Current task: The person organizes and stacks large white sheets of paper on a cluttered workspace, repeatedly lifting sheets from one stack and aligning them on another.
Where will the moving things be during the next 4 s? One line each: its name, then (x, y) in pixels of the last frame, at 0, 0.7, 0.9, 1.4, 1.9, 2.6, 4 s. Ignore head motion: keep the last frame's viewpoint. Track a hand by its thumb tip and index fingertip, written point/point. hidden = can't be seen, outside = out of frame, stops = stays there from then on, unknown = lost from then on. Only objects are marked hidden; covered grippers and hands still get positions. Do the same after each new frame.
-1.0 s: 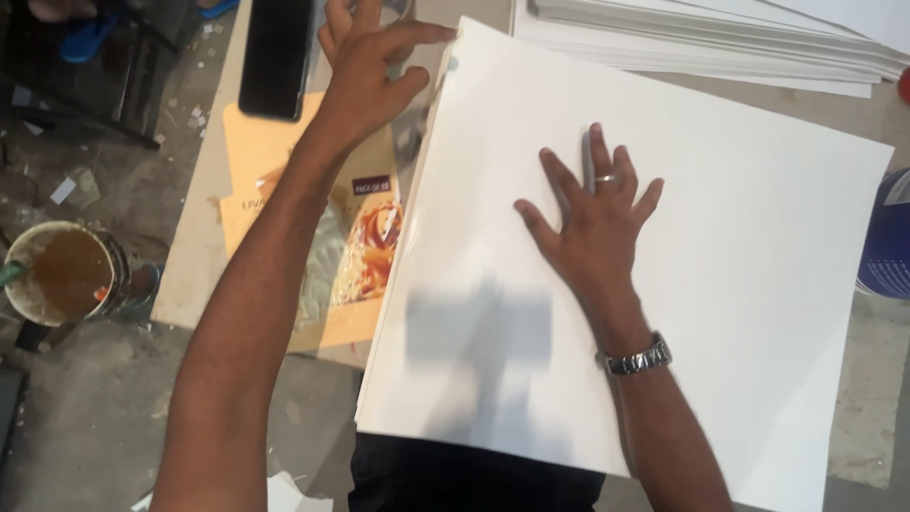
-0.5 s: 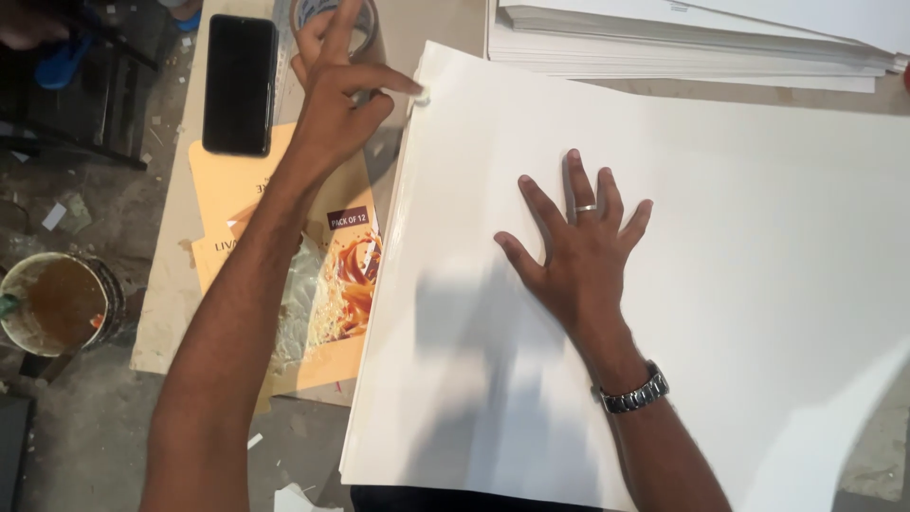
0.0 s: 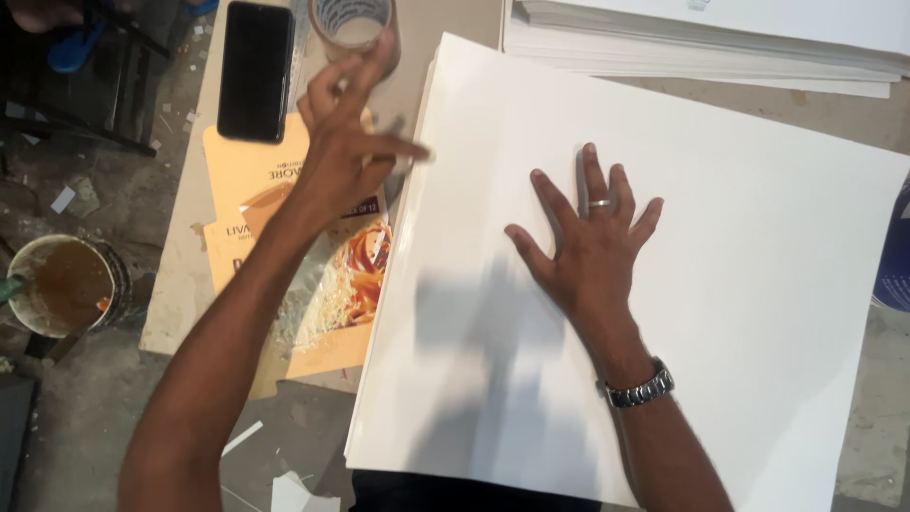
large white paper sheet: (626, 292) (626, 292) (626, 292) (626, 292) (626, 292) (667, 256) outside
left hand: (402, 143)/(426, 152) (323, 421)/(355, 438) (305, 431)/(344, 440) (427, 488)/(449, 430) (482, 453)/(516, 382) (497, 464)/(494, 378) (524, 416)/(502, 364)
right hand: (510, 232)/(538, 180) (519, 220)/(548, 171) (520, 220)/(548, 171) (528, 222)/(541, 196) (538, 468)/(546, 358) (541, 484)/(548, 373) outside

